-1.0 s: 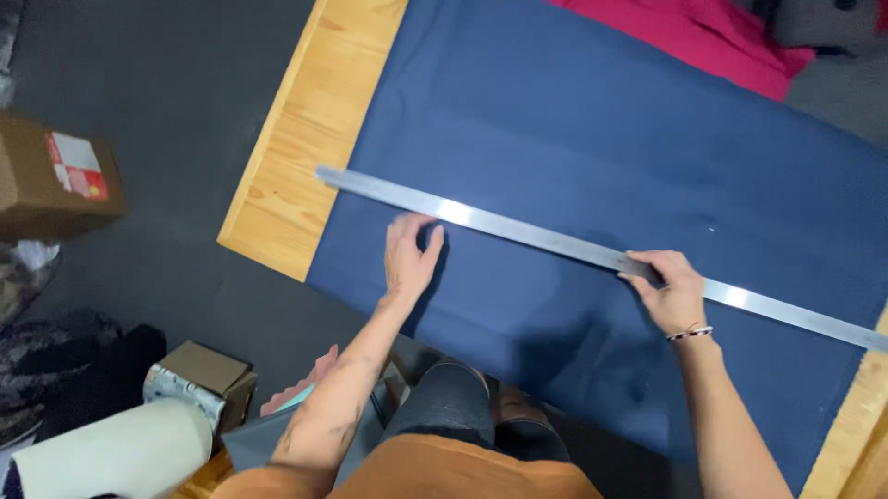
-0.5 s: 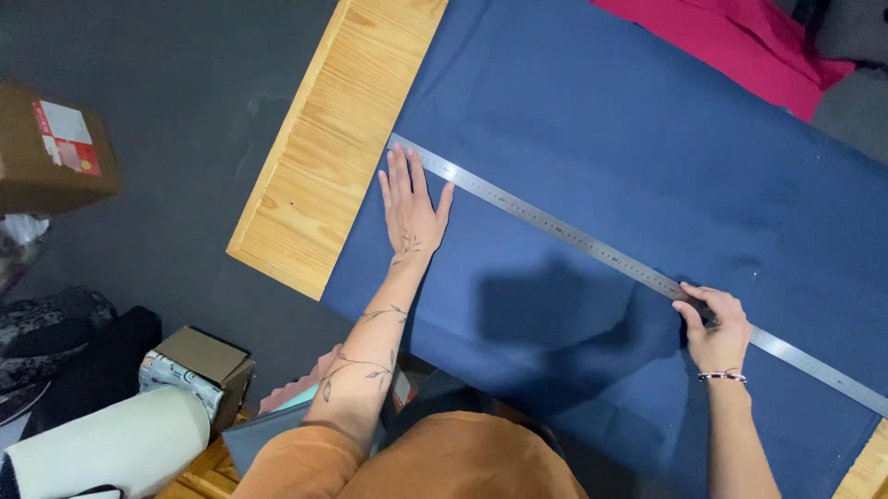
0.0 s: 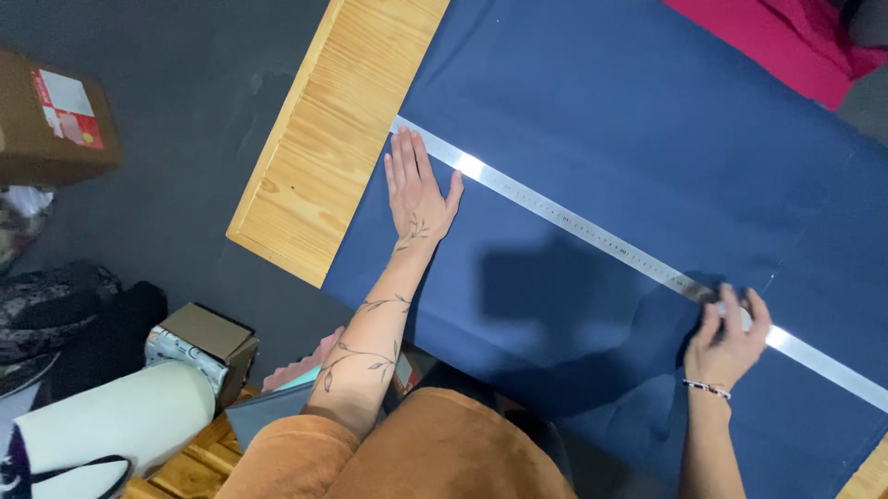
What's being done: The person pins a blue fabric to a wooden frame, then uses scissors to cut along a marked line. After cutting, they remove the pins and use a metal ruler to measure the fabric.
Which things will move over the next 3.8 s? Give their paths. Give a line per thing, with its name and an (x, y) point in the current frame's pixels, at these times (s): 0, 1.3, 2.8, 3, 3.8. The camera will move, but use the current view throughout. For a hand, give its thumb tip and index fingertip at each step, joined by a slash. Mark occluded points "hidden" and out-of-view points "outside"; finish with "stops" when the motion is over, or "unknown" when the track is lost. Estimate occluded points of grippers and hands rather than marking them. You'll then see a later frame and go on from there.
long metal ruler: (659, 272) (699, 274) (674, 274) (677, 276) (716, 272)
right hand: (717, 308)/(726, 290) (778, 356)/(815, 335) (761, 342)/(788, 331) (761, 343)/(791, 331) (793, 318)/(788, 311)

